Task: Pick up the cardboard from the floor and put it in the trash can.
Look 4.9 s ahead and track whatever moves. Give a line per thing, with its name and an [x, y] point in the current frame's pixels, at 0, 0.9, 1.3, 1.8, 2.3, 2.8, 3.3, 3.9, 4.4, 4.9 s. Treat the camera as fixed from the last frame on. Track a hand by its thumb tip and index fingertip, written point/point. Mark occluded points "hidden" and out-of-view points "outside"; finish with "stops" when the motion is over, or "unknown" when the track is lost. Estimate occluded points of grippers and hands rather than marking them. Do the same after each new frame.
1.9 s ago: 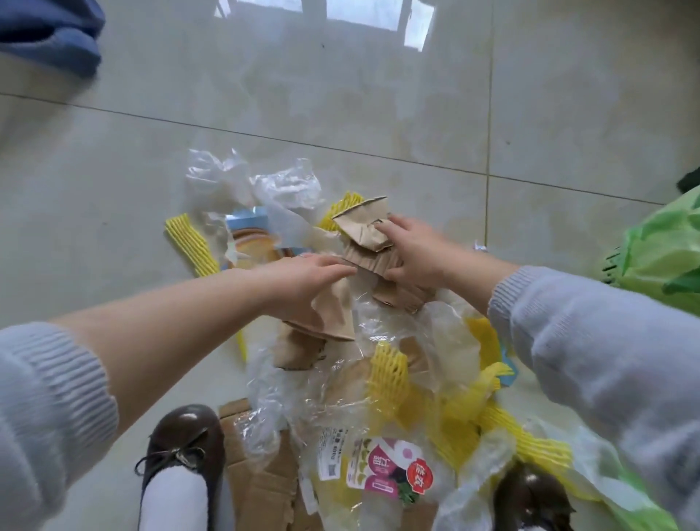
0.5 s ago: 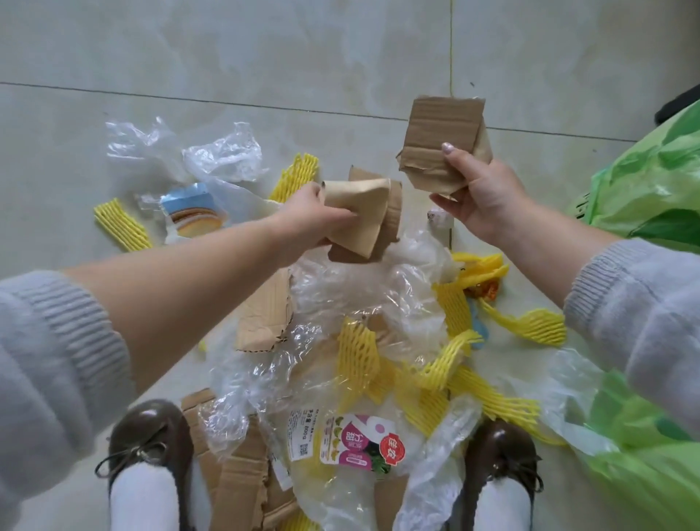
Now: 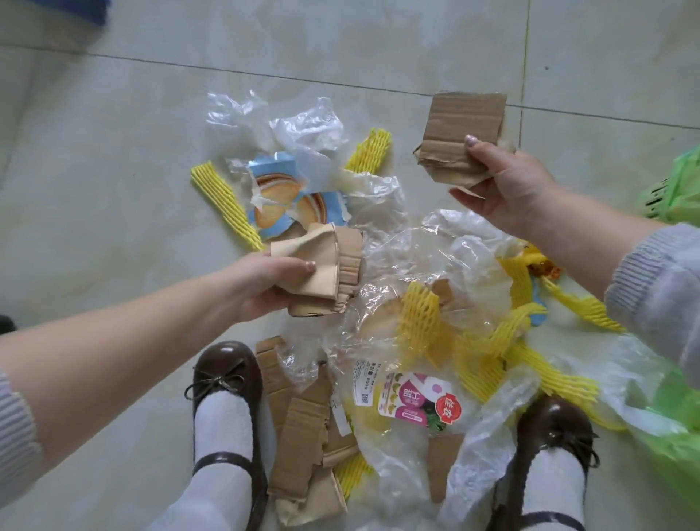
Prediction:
square cardboard piece with brown paper: [462, 137] [311, 202] [290, 158] [294, 192] [342, 130] [291, 153] [307, 160] outside hidden outside
cardboard stack with folded tan paper: [319, 268] [321, 282] [192, 245] [186, 238] [188, 229] [206, 220] [216, 200] [427, 79] outside outside
large blue and orange carton scrap: [273, 194] [273, 194] [273, 194] [273, 194] [273, 194] [273, 194] [296, 208] [609, 93] hidden outside
small blue and orange carton scrap: [323, 210] [299, 205] [288, 202] [281, 232] hidden hidden hidden hidden hidden hidden
left hand: [313, 272]/[315, 264] [307, 277]/[306, 267] [170, 247]/[188, 236] [167, 238]/[172, 227] [167, 226]/[175, 216] [187, 212]/[197, 206] [199, 194]/[203, 183] [455, 80]/[486, 32] unknown
right hand: [463, 139]/[464, 140] [316, 212]/[328, 206] [289, 165]/[290, 161] [279, 193]/[288, 205] [330, 135]/[336, 153] [284, 153]/[303, 152] [304, 163]/[311, 167] outside unknown

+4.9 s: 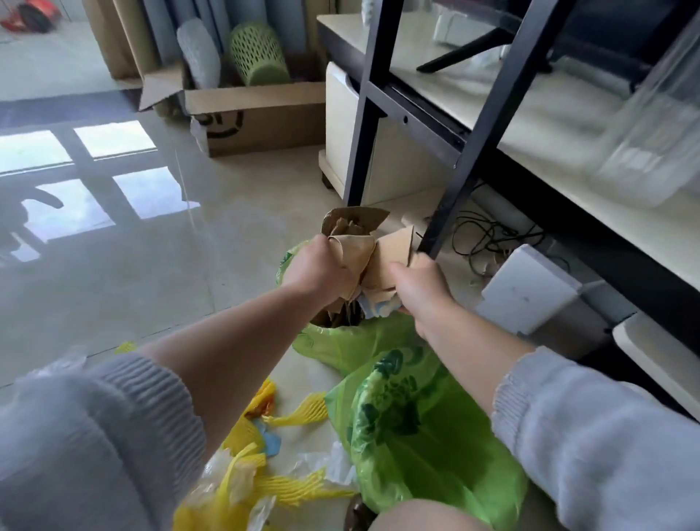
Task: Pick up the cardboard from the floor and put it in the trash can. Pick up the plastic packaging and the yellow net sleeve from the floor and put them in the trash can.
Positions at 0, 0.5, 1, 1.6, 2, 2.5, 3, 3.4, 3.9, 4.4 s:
square cardboard piece with brown paper: [388, 261] [361, 273] [350, 294] stops
cardboard stack with folded tan paper: [350, 261] [345, 264] [330, 286] stops
large blue and orange carton scrap: [377, 303] [358, 303] stops
clear plastic bag with pink label: outside outside outside outside outside outside [159, 500] [112, 451] [350, 498] [453, 414]
left hand: [341, 269]/[331, 256] [347, 275]/[338, 239] [327, 292]/[328, 262] [150, 508]/[152, 470] [141, 467]/[125, 437] [135, 463]/[140, 455] [125, 419]/[136, 396] [102, 385]/[91, 373] [351, 369]/[339, 329] [453, 475]/[456, 396]
right hand: [390, 260]/[390, 260] [359, 264]/[355, 267] [347, 269]/[356, 261] [211, 482]/[206, 434] [199, 467]/[172, 412] [206, 439]/[212, 429] [194, 390]/[191, 381] [185, 348]/[174, 346] [446, 333]/[438, 330] [491, 394]/[507, 371]

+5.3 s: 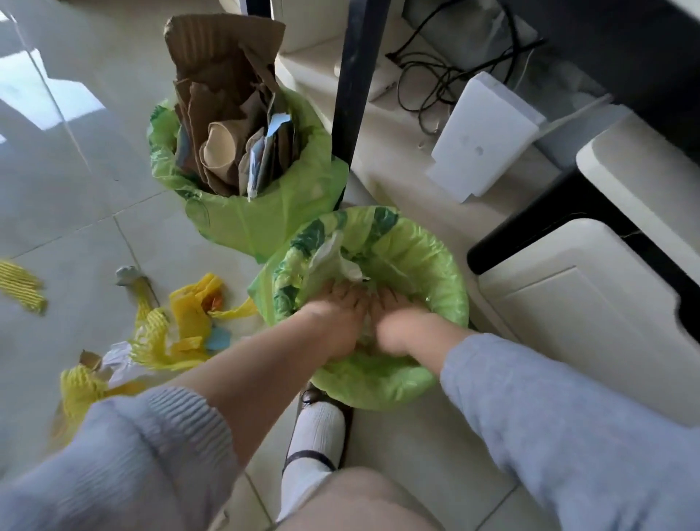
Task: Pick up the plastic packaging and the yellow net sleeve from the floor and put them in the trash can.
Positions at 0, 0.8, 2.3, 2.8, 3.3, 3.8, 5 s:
clear plastic bag with pink label: [350, 290] [371, 291] stops
bunch of yellow foam nets: [180, 326] [180, 326] [208, 339] [208, 361] [153, 329] [369, 244] [356, 334]
bunch of white plastic, yellow net and brown tape: [98, 378] [98, 378] [116, 348] [156, 348] [92, 329] [256, 184] [316, 320]
left hand: [360, 335]/[369, 286] [65, 434]/[60, 397] [76, 375]/[103, 320] [129, 338]/[154, 315] [75, 335]/[67, 315] [279, 204]/[264, 174] [353, 300]/[344, 262]
right hand: [365, 344]/[369, 284] [167, 416]/[150, 352] [208, 344]/[211, 326] [211, 350]/[187, 322] [175, 315]/[174, 286] [394, 226]/[415, 208] [357, 338]/[370, 285]

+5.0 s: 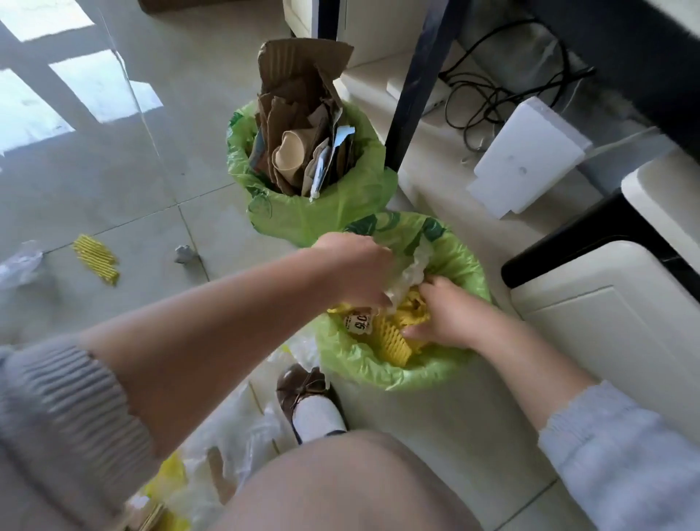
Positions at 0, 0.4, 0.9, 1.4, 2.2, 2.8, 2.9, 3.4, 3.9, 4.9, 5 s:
bunch of white plastic, yellow net and brown tape: [359, 312] [341, 308] [341, 308] [341, 308] hidden hidden hidden hidden hidden hidden hidden
long translucent plastic wrapper: [241, 438] [241, 438] [241, 438] [235, 417] [66, 485] [42, 498] [42, 500] [25, 497] [179, 336] [388, 330] [385, 328]
small plastic scrap with yellow strand: [298, 352] [298, 352] [298, 352] [288, 368] [189, 465] [191, 449] [191, 447] [192, 433] [375, 358] [414, 293] [419, 284]
yellow foam net piece: [167, 480] [167, 480] [167, 480] [167, 480] [167, 480] [170, 476] [167, 481] [171, 410] [348, 275] [384, 266] [384, 259]
left hand: [397, 296]/[389, 262] [261, 319]/[258, 281] [204, 446]/[187, 398] [234, 479]/[231, 442] [58, 508]/[72, 497] [52, 483]/outside [56, 480]/outside [44, 465]/[38, 493] [231, 298]/[223, 296] [388, 322]/[386, 292] [391, 325]/[389, 282]
right hand: [395, 333]/[408, 287] [365, 327]/[372, 270] [262, 395]/[262, 343] [302, 361]/[300, 351] [191, 436]/[180, 454] [192, 490]/[192, 489] [204, 484]/[191, 487] [191, 420]/[183, 401] [351, 313]/[372, 290] [409, 310]/[402, 286] [405, 314]/[398, 291]

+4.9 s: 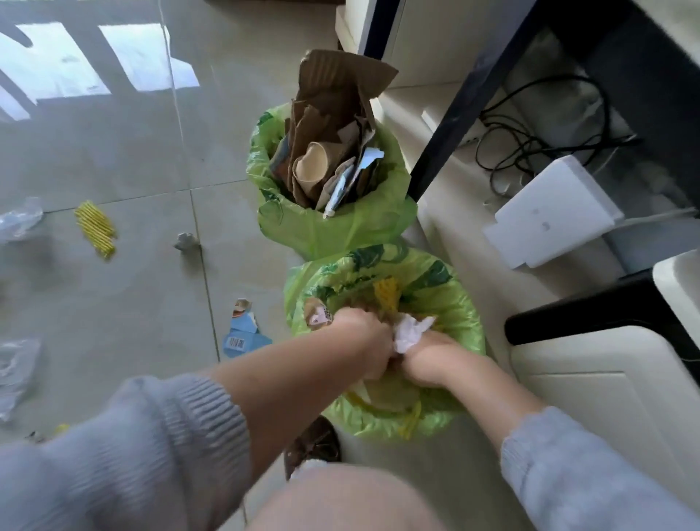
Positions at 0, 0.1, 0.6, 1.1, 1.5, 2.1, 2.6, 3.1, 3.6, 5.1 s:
long translucent plastic wrapper: [377, 367] [375, 367] [346, 380] hidden hidden hidden hidden hidden hidden hidden
long yellow foam net sleeve: outside outside outside outside outside outside outside outside outside [366, 364]
crumpled clear plastic wrapper: [19, 220] [19, 220] [19, 220] [19, 220] [19, 220] [19, 220] [8, 235] [39, 210] [85, 220] [417, 342]
triangular clear plastic wrapper: [15, 374] [15, 374] [15, 374] [15, 374] [15, 374] outside [56, 258] [80, 262] [102, 265] hidden
left hand: [379, 357]/[383, 324] [382, 363]/[389, 316] [167, 250]/[200, 214] outside outside outside outside outside outside [392, 345]/[404, 284]
right hand: [403, 347]/[400, 320] [398, 352]/[396, 325] [259, 265]/[262, 204] outside outside outside [33, 245]/[31, 238] [26, 223]/[41, 222] [87, 237]/[100, 218] [387, 355]/[410, 297]

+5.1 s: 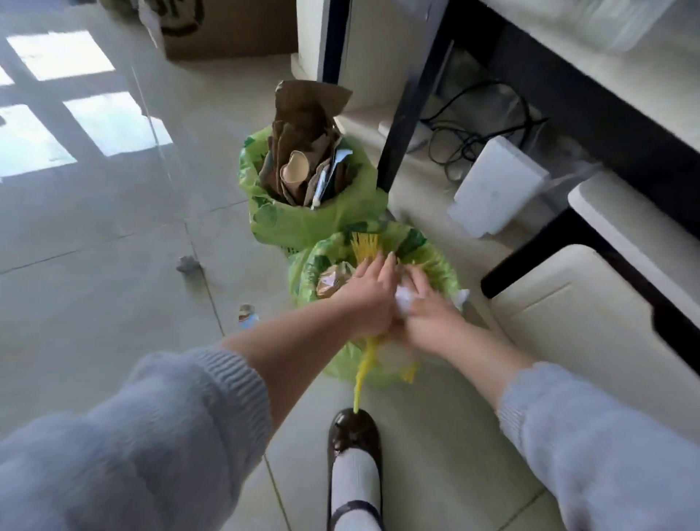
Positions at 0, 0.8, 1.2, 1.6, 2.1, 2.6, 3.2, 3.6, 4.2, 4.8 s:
long yellow foam net sleeve: [367, 317] [369, 342] stops
crumpled clear plastic wrapper: [407, 298] [390, 280] [372, 321] stops
narrow corrugated cardboard strip: [97, 511] [97, 511] [97, 511] [97, 511] [106, 502] [55, 511] [12, 512] [1, 525] outside outside
large torn cardboard with white label: [94, 517] [94, 517] [94, 517] [94, 517] [94, 517] [131, 466] [140, 443] [115, 470] [51, 455] [88, 356]
small rectangular cardboard piece: hidden [200, 480] [200, 480] [200, 480] [204, 491] [149, 478] [170, 457] [126, 520] [155, 516] [228, 363]
crumpled brown paper piece: hidden outside outside outside outside outside outside outside [107, 519] [180, 345]
left hand: [386, 301]/[387, 251] [378, 298]/[378, 254] [154, 348]/[160, 319] outside/[24, 519] [102, 527]/[42, 523] [61, 518]/[49, 525] [13, 515]/[20, 505] [31, 523]/[22, 520] outside outside
right hand: [384, 314]/[394, 265] [384, 329]/[382, 298] [243, 339]/[247, 290] [182, 492]/[159, 484] [203, 476]/[189, 472] [112, 492]/[123, 480] [136, 466]/[145, 439] [91, 528]/[95, 514] [150, 523]/[152, 507] [199, 360]/[209, 352]

